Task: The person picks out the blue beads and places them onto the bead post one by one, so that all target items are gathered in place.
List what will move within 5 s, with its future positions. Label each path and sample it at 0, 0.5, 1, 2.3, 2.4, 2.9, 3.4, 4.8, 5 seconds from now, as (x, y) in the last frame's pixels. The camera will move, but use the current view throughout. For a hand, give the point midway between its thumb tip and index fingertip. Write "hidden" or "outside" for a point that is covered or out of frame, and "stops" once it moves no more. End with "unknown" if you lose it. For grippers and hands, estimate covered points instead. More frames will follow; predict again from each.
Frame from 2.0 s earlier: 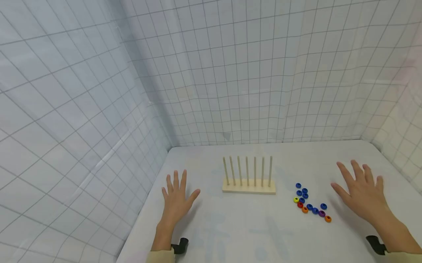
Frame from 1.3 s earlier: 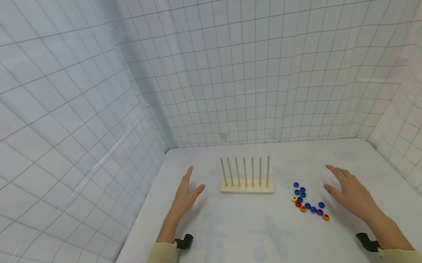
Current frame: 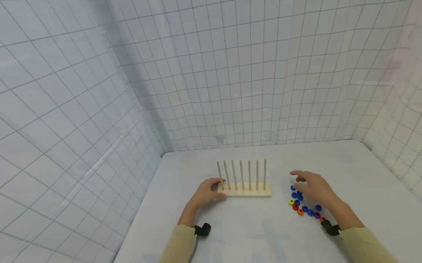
blue bead: (293, 188) (293, 188) (292, 187) (293, 175) (293, 174) (291, 171) (286, 166) (271, 159) (269, 160)
right hand: (285, 179) (282, 183) (283, 188) (284, 176) (284, 175) (281, 172) (276, 168) (262, 159) (260, 160)

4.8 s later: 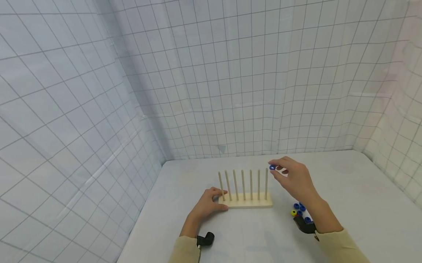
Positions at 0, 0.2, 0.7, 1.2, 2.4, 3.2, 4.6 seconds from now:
blue bead: (272, 167) (270, 168) (267, 168) (267, 169) (266, 173) (265, 177) (265, 187)
right hand: (263, 168) (261, 168) (258, 169) (257, 170) (257, 174) (257, 179) (257, 189)

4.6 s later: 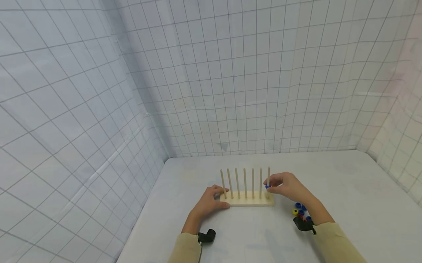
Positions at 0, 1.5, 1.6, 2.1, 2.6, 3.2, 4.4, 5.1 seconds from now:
blue bead: (267, 186) (267, 196) stops
right hand: (259, 188) (259, 198) (260, 198) (262, 192) (274, 192) (290, 196) (294, 202) (294, 199)

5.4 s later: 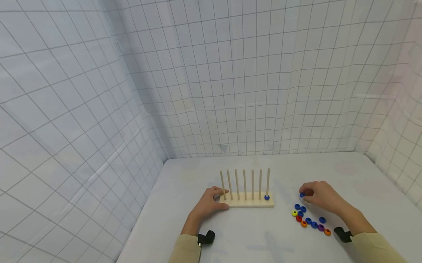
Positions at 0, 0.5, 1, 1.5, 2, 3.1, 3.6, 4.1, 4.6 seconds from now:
blue bead: (302, 194) (299, 191) (296, 187) (293, 184) (290, 180) (280, 173) (273, 169) (270, 168) (269, 169)
right hand: (293, 197) (290, 192) (286, 189) (284, 185) (281, 182) (272, 174) (265, 170) (262, 169) (261, 170)

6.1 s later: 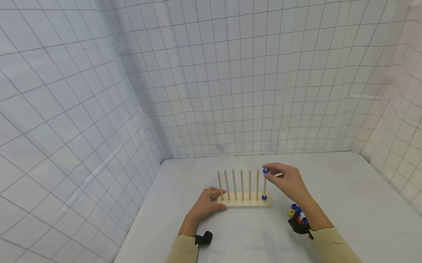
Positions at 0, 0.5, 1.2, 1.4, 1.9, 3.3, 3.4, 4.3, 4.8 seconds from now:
blue bead: (266, 171) (266, 172) (265, 174) (265, 174) (265, 176) (265, 181) (265, 181) (265, 184) (265, 186)
right hand: (257, 171) (256, 171) (256, 174) (255, 175) (255, 177) (256, 183) (256, 183) (256, 187) (256, 189)

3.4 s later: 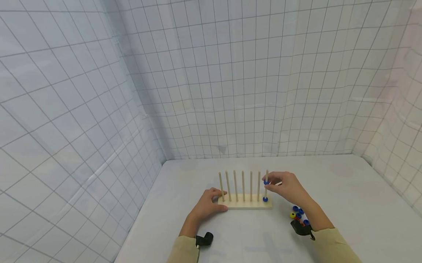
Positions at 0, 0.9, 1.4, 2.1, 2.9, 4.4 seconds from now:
blue bead: (266, 183) (266, 185) (266, 187) (265, 191) (265, 195) (265, 197)
right hand: (257, 184) (257, 188) (257, 190) (257, 193) (257, 196) (267, 195)

